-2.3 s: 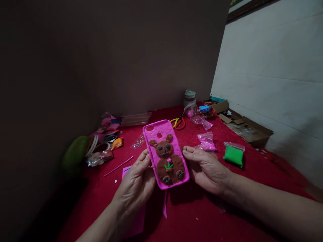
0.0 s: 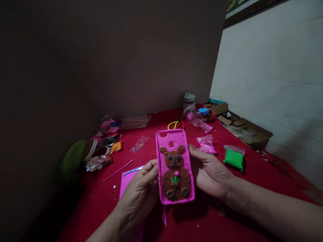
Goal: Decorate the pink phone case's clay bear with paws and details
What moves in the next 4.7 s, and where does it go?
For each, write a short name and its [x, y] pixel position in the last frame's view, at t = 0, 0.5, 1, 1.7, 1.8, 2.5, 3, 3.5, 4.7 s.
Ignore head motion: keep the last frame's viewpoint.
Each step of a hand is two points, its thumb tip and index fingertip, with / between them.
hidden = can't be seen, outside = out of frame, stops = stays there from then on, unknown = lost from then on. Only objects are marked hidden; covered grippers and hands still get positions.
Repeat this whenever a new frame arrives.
pink phone case with clay bear: [175, 166] [189, 186] [210, 227] [208, 233] [208, 232] [209, 233] [209, 234] [209, 234] [208, 230]
left hand: [162, 167]/[164, 158] [173, 186]/[175, 181] [160, 173]/[160, 171] [173, 187]/[172, 181] [174, 187]/[172, 182] [176, 191]/[173, 187] [176, 187]/[174, 187] stops
right hand: [186, 149]/[185, 147] [192, 143]/[195, 146] [180, 176]/[191, 182] [175, 184]/[184, 189] [175, 184]/[181, 191] [175, 187]/[181, 195] [174, 188]/[183, 194] [173, 190]/[185, 196] [174, 184]/[180, 192]

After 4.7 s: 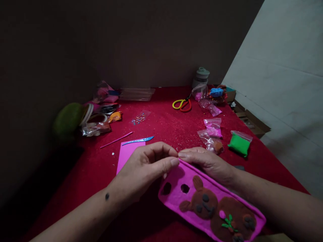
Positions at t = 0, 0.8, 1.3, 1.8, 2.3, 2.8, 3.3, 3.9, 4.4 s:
pink phone case with clay bear: [210, 204] [213, 206] [214, 206] [214, 207] [215, 205] [213, 199] [211, 206] [216, 208] [216, 209]
left hand: [183, 162]/[179, 163] [176, 161]/[179, 165] [172, 163]/[176, 169] [175, 163]/[178, 169] [171, 157]/[180, 157] [171, 159]/[186, 153] [176, 159]/[180, 162] [177, 163]/[182, 161] [177, 161]/[185, 162]
right hand: [178, 159]/[182, 167] [180, 157]/[187, 166] [181, 157]/[189, 166] [179, 158]/[187, 167] [184, 154]/[189, 162] [185, 148]/[187, 155] [181, 152]/[188, 164] [184, 155]/[188, 165] [184, 154]/[186, 165]

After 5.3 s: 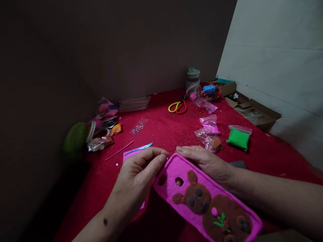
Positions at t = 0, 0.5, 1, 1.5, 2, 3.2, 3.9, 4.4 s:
pink phone case with clay bear: [204, 202] [203, 195] [202, 193] [201, 188] [197, 181] [186, 169] [175, 161] [174, 157]
left hand: [168, 155]/[172, 158] [168, 158]/[175, 147] [156, 148]/[173, 144] [153, 147]/[171, 142] [153, 143]/[169, 144] [164, 150]/[164, 160] [154, 143]/[153, 157] [154, 143]/[157, 141]
right hand: [175, 150]/[180, 159] [179, 142]/[178, 151] [179, 139]/[177, 150] [181, 135]/[172, 143] unknown

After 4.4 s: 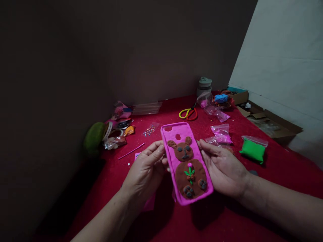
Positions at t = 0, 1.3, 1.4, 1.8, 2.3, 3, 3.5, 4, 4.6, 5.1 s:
pink phone case with clay bear: [186, 161] [190, 153] [190, 153] [191, 150] [191, 148] [192, 146] [199, 132] [198, 134] [204, 136] [201, 139]
pink flat-tipped sculpting tool: [174, 194] [174, 194] [174, 194] [174, 194] [174, 194] [174, 194] [178, 162] [169, 156] [170, 160] [166, 170]
left hand: [168, 146]/[170, 145] [177, 153]/[175, 156] [176, 153]/[175, 155] [179, 156]/[177, 158] [178, 156]/[180, 157] [174, 153]/[177, 151] [171, 179]/[177, 175] [163, 170]/[167, 170] [161, 166]/[163, 167] [151, 151]/[147, 151]
right hand: [196, 144]/[177, 142] [201, 136]/[185, 132] [202, 136]/[186, 131] [204, 134]/[185, 129] [206, 131]/[190, 126] [208, 130]/[189, 125] [220, 120]/[201, 112] [217, 123]/[200, 114] [221, 126]/[205, 117] [218, 130]/[206, 120]

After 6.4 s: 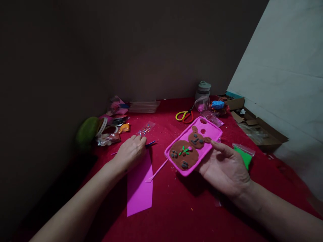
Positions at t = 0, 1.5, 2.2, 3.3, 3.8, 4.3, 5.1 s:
blue plastic clay knife: [147, 145] [164, 149] [165, 150] stops
left hand: [145, 145]/[142, 146] [159, 162]/[165, 155] [162, 164]/[167, 157] [163, 166]/[168, 157] [163, 166]/[168, 158] [162, 166]/[168, 159] [160, 164]/[165, 159]
right hand: [211, 141]/[208, 134] [205, 150]/[203, 144] [205, 148]/[198, 143] [204, 150]/[195, 143] [204, 149]/[198, 143] [206, 149]/[200, 141] [205, 149]/[203, 143]

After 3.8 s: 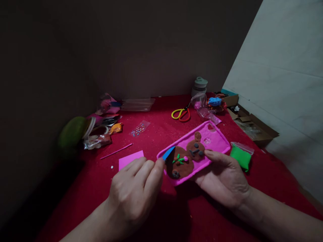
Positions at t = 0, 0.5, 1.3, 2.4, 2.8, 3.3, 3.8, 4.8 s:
blue plastic clay knife: [164, 158] [162, 159] [160, 157] [175, 178] stops
left hand: [158, 172]/[164, 163] [157, 171]/[163, 163] [154, 171]/[161, 164] [169, 182]/[172, 183] [170, 181]/[172, 184] [169, 183]/[172, 186] [168, 181]/[172, 184] [166, 184]/[172, 188]
right hand: [205, 152]/[198, 144] [206, 152]/[199, 142] [205, 152]/[202, 144] [202, 154]/[200, 147] [203, 154]/[199, 147] [202, 154]/[199, 146] [203, 155]/[198, 148] [201, 158]/[196, 152]

